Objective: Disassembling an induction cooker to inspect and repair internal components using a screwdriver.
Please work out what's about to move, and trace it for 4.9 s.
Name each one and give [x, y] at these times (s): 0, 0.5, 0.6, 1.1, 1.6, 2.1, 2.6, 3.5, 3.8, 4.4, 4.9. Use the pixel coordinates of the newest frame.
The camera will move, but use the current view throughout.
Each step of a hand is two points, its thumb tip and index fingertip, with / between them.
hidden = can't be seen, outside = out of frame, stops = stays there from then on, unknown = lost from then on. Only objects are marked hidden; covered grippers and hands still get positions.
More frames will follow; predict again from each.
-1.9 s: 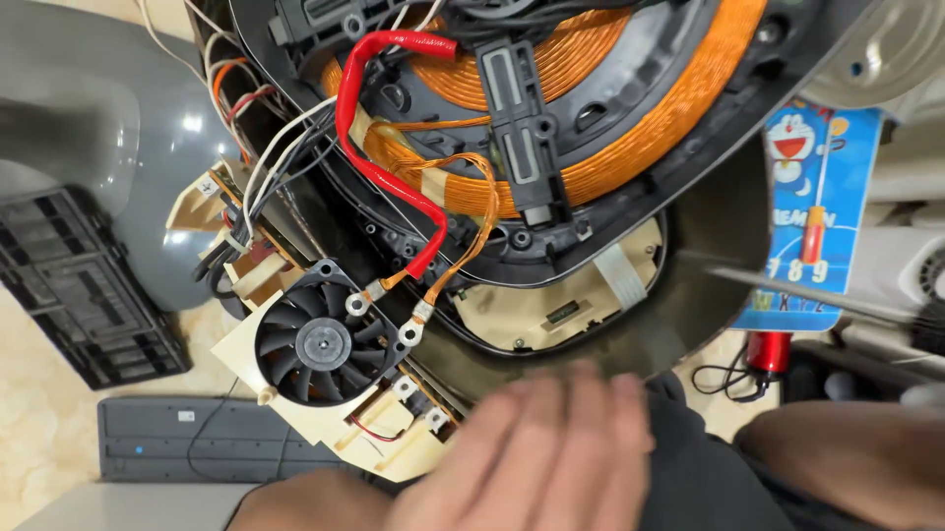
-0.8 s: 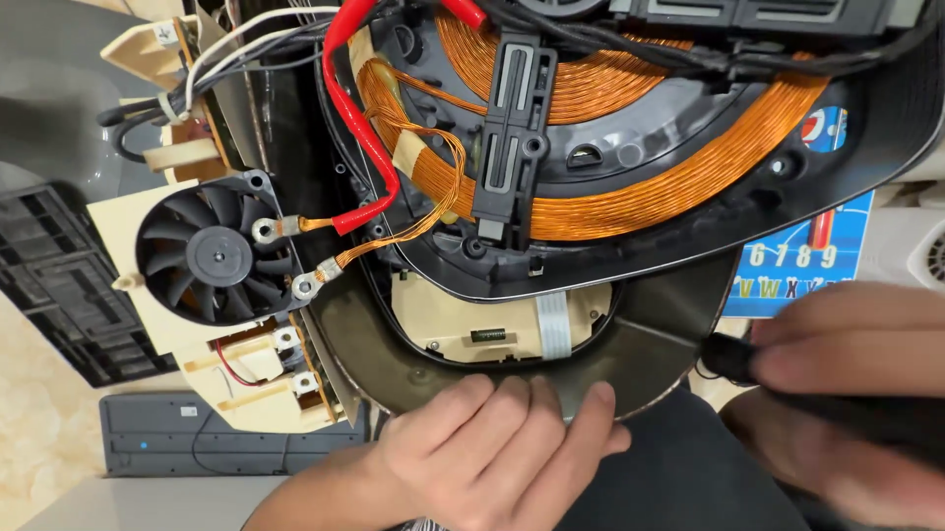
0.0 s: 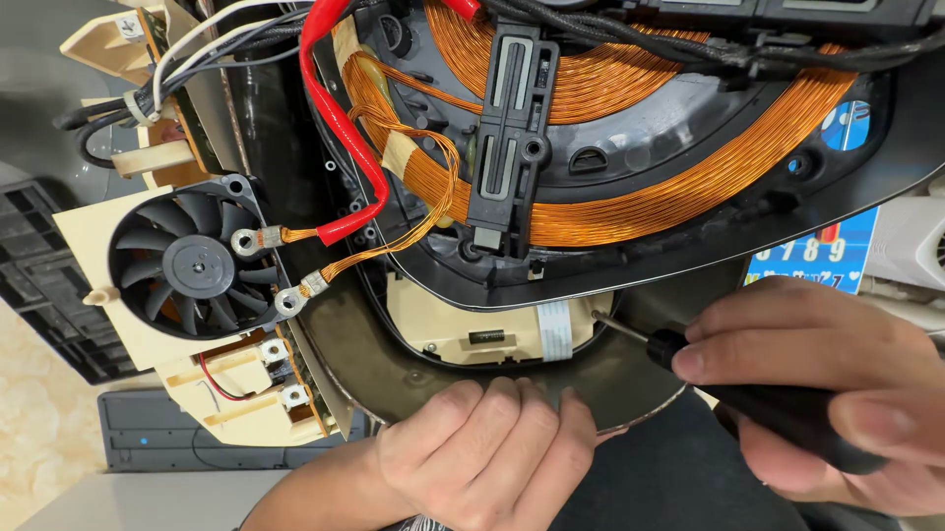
black-handled screwdriver: [723, 381] [705, 395] [705, 395] [652, 375] [673, 385] [685, 387] [719, 408] hidden hidden [736, 416] hidden
opened induction cooker with copper coil and fan: [499, 174] [504, 174] [504, 175] [519, 208] [502, 166] [497, 165] [489, 151] stops
left hand: [579, 409]/[561, 405] [586, 410]/[564, 406] [608, 415]/[562, 403] [606, 422]/[570, 408] [619, 421]/[570, 401] [619, 426]/[570, 403] [694, 450]/[678, 393] [701, 484]/[869, 340] [700, 460]/[833, 360] [708, 404]/[846, 317] [703, 416]/[859, 342]
right hand: [759, 449]/[767, 397] [792, 477]/[749, 374] [764, 500]/[758, 380] [732, 514]/[706, 463] [724, 521]/[739, 491] [732, 477]/[784, 481] [743, 447]/[806, 466] [750, 456]/[743, 413] [731, 438]/[771, 436] [709, 441]/[767, 447] [742, 445]/[775, 440]

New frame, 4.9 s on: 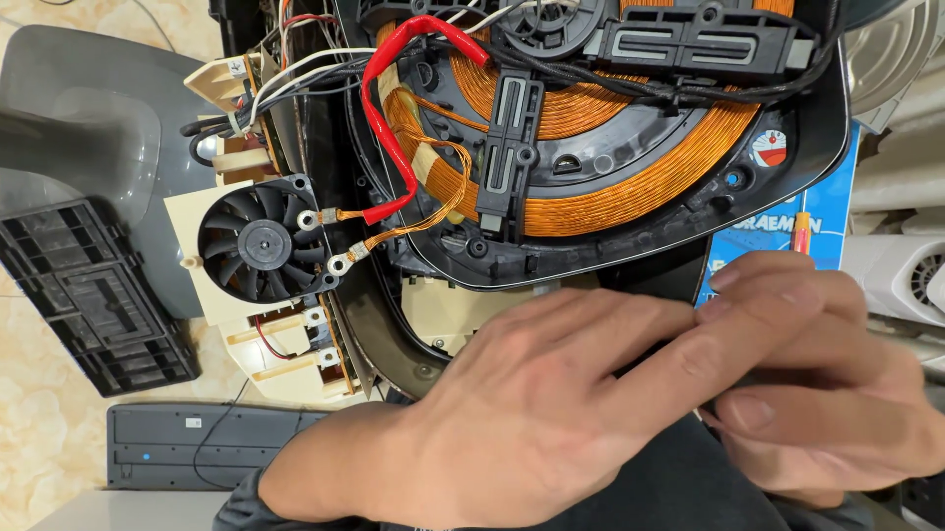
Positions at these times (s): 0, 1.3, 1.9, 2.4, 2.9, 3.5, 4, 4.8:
black-handled screwdriver: hidden [710, 393] [705, 380] [682, 380] [673, 370] [671, 360] [667, 359] [684, 387]
left hand: [672, 384]/[777, 307] [667, 380]/[765, 294] [665, 393]/[748, 267] [586, 361]/[609, 340] [574, 370]/[606, 324] [573, 373]/[604, 333] [588, 389]/[622, 319] [647, 401]/[641, 318]
right hand: [711, 419]/[734, 407] [681, 419]/[754, 406] [733, 411]/[756, 389] [694, 417]/[737, 392] [678, 417]/[743, 395] [651, 393]/[730, 391] [680, 392]/[731, 391] [739, 447]/[739, 417]

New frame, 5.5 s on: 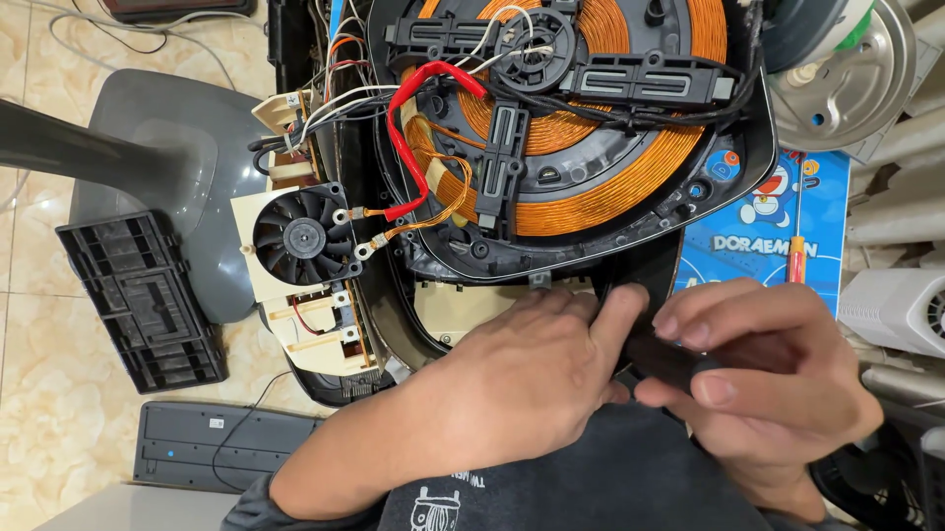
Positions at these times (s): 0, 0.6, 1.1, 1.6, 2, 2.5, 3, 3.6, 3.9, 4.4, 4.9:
black-handled screwdriver: [653, 354] [659, 360] [652, 358] [655, 362] [652, 367] [653, 365] [656, 356] [644, 360] [644, 355] [638, 339] [633, 326]
left hand: [623, 392]/[621, 331] [625, 391]/[635, 307] [620, 389]/[641, 307] [629, 391]/[644, 305] [627, 399]/[649, 295] [628, 394]/[647, 291] [624, 396]/[640, 294] [620, 390]/[646, 284] [621, 387]/[642, 271] [618, 384]/[632, 266] [618, 384]/[630, 269]
right hand: [642, 388]/[703, 388] [659, 385]/[710, 390] [647, 401]/[709, 398] [634, 405]/[717, 404] [656, 407]/[712, 396] [658, 403]/[702, 390] [664, 377]/[727, 366] [636, 395]/[698, 388] [678, 391]/[701, 368] [655, 375]/[696, 347] [639, 365]/[710, 331]

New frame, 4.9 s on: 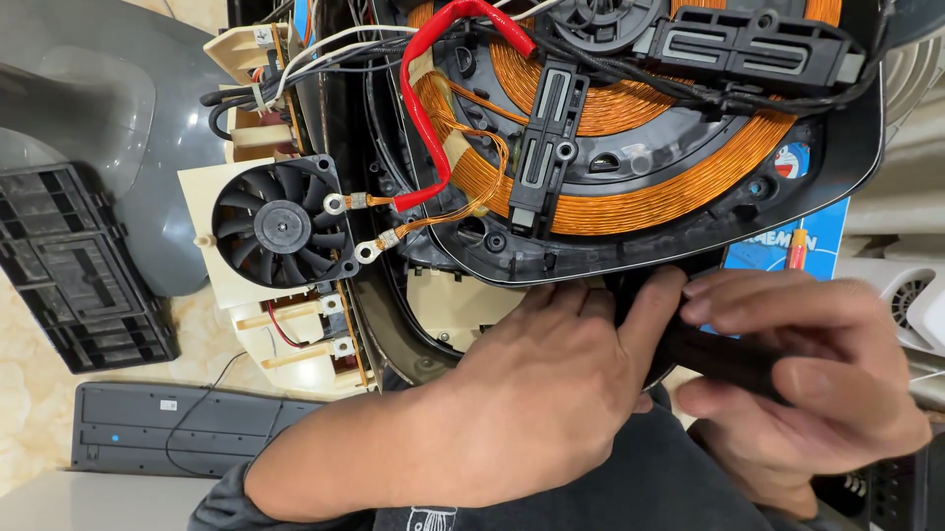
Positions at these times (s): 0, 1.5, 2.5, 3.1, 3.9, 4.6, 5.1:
black-handled screwdriver: [687, 347] [736, 344] outside outside [925, 362] [790, 223] [706, 187]
opened induction cooker with copper coil and fan: [536, 165] [533, 163] [478, 157] [469, 152] [478, 157] stops
left hand: [647, 398]/[671, 273] [665, 422]/[675, 275] [581, 342]/[580, 345] [566, 331]/[574, 347] [570, 326]/[600, 332] [573, 327]/[615, 315] [626, 336]/[617, 305]
right hand: [685, 387]/[800, 368] [780, 340]/[776, 314] outside outside outside [779, 218]/[832, 185] [695, 194]/[715, 163]

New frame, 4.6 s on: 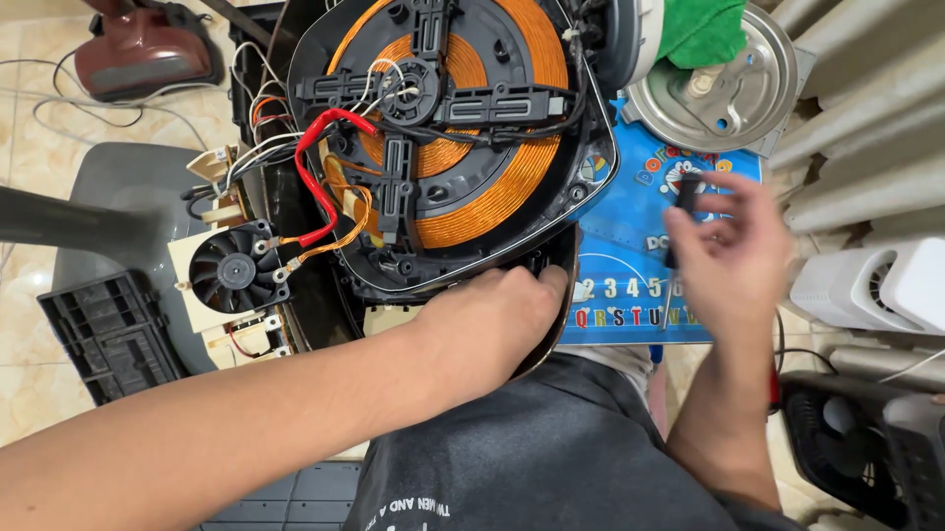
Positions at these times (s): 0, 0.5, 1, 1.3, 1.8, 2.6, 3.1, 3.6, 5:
black-handled screwdriver: [682, 214] [619, 199] [728, 338] [409, 334] [397, 338] [372, 362] [367, 362] [370, 355] hidden
opened induction cooker with copper coil and fan: [393, 202] [390, 199] [382, 194] [407, 190] [404, 191] [401, 192] [400, 194] [352, 197] [379, 192]
left hand: [499, 325]/[537, 311] [539, 325]/[534, 301] [397, 383]/[345, 374] [385, 371]/[349, 350] [337, 342]/[347, 359] [339, 354]/[346, 386] [343, 373]/[351, 391] [293, 391]/[358, 366] [329, 356]/[350, 292]
right hand: [671, 211]/[704, 176] [613, 206]/[619, 178] [784, 328]/[756, 269] [450, 357]/[432, 313] [448, 340]/[420, 319] [409, 420]/[377, 370] [403, 418]/[394, 364] [415, 421]/[412, 342] [407, 376]/[400, 381]

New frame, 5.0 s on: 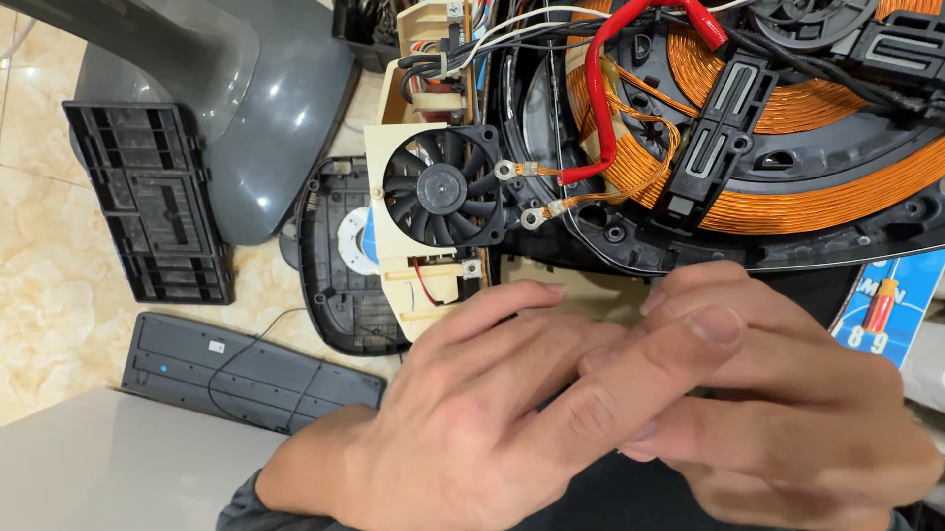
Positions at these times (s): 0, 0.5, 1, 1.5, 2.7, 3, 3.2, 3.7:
black-handled screwdriver: hidden [644, 387] [653, 381] [643, 390] [644, 360] [643, 363] stops
left hand: [616, 395]/[683, 317] [646, 366]/[682, 290] [615, 342]/[683, 287] [617, 337]/[679, 279] [610, 328]/[667, 264] [607, 329]/[672, 272] [622, 332]/[666, 276] [614, 330]/[670, 274]
right hand: [829, 510]/[639, 423] [653, 439]/[651, 386] [641, 411]/[643, 405] [650, 446]/[650, 356] [605, 391]/[636, 388] [632, 401]/[644, 387] [637, 372]/[658, 387] [621, 404]/[653, 381]

